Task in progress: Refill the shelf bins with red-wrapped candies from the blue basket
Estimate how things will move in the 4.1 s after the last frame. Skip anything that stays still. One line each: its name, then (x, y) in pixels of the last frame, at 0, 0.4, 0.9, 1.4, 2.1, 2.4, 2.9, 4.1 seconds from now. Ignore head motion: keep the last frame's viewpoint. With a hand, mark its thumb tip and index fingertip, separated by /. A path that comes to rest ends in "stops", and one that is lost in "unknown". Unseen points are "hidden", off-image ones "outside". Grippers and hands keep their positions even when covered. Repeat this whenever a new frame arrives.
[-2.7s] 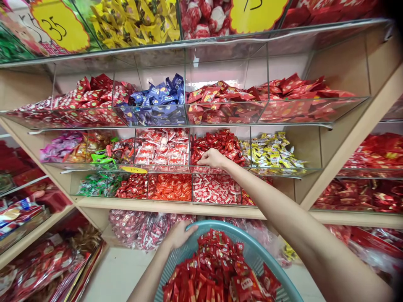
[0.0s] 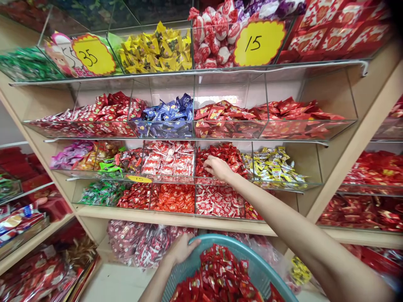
blue plastic basket of red candies: (224, 277) (225, 278) (229, 298) (227, 294) (224, 269) (224, 268) (223, 266) outside
small red-wrapped candy: hidden (209, 163) (222, 233) hidden hidden hidden hidden hidden
small red-wrapped candy: hidden hidden hidden hidden hidden hidden (207, 166) (240, 252)
right hand: (207, 168)/(205, 170) (210, 163)/(209, 165) (233, 225)/(233, 232) (237, 254)/(236, 255) (209, 164)/(207, 165) (211, 167)/(207, 165) (208, 165)/(206, 166) (241, 247)/(242, 252)

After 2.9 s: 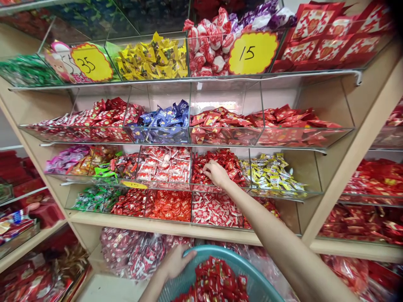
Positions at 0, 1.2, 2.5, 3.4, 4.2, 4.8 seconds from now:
blue plastic basket of red candies: (219, 281) outside (219, 289) outside outside outside
small red-wrapped candy: (204, 172) (237, 266) hidden hidden hidden hidden
small red-wrapped candy: hidden hidden hidden (204, 163) (232, 262) hidden
right hand: (205, 172)/(203, 173) (238, 261)/(238, 267) (201, 178)/(196, 167) (202, 166)/(206, 162) (230, 267)/(232, 261) (218, 250)/(224, 249)

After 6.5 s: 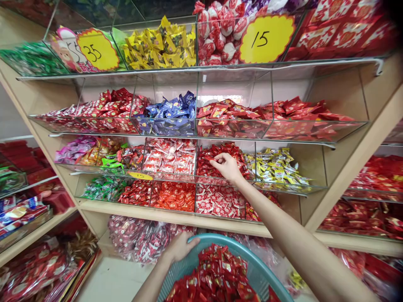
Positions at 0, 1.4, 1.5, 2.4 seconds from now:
right hand: (212, 162)/(216, 163) (220, 175)/(217, 172) (219, 170)/(215, 167) (218, 173)/(214, 166)

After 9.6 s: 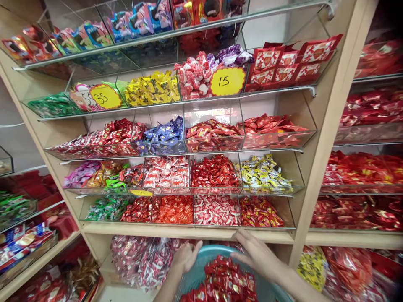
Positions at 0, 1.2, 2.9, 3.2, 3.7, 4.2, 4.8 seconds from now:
blue plastic basket of red candies: (227, 280) (225, 270) (223, 294) (227, 280) (225, 273) (224, 276) (226, 283)
small red-wrapped candy: hidden hidden hidden hidden hidden (194, 180) (208, 177)
right hand: (233, 251)/(232, 242) (212, 178)/(211, 180) unknown

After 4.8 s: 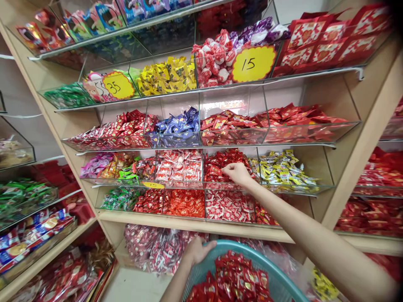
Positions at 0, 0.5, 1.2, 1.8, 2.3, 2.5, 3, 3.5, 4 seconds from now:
blue plastic basket of red candies: (239, 279) (239, 293) (235, 270) (235, 266) (235, 269) (236, 270) (239, 278) (241, 294) (237, 274)
small red-wrapped candy: (223, 171) (229, 260) hidden hidden hidden hidden hidden hidden hidden
small red-wrapped candy: hidden hidden hidden hidden hidden (208, 174) (214, 169) (223, 255) hidden
right hand: (223, 170)/(222, 174) (233, 256)/(234, 264) (220, 190)/(221, 195) (205, 173)/(206, 175) (210, 172)/(210, 175) (208, 173)/(210, 176) (215, 167)/(215, 170) (227, 252)/(226, 257) (217, 219)/(219, 221)

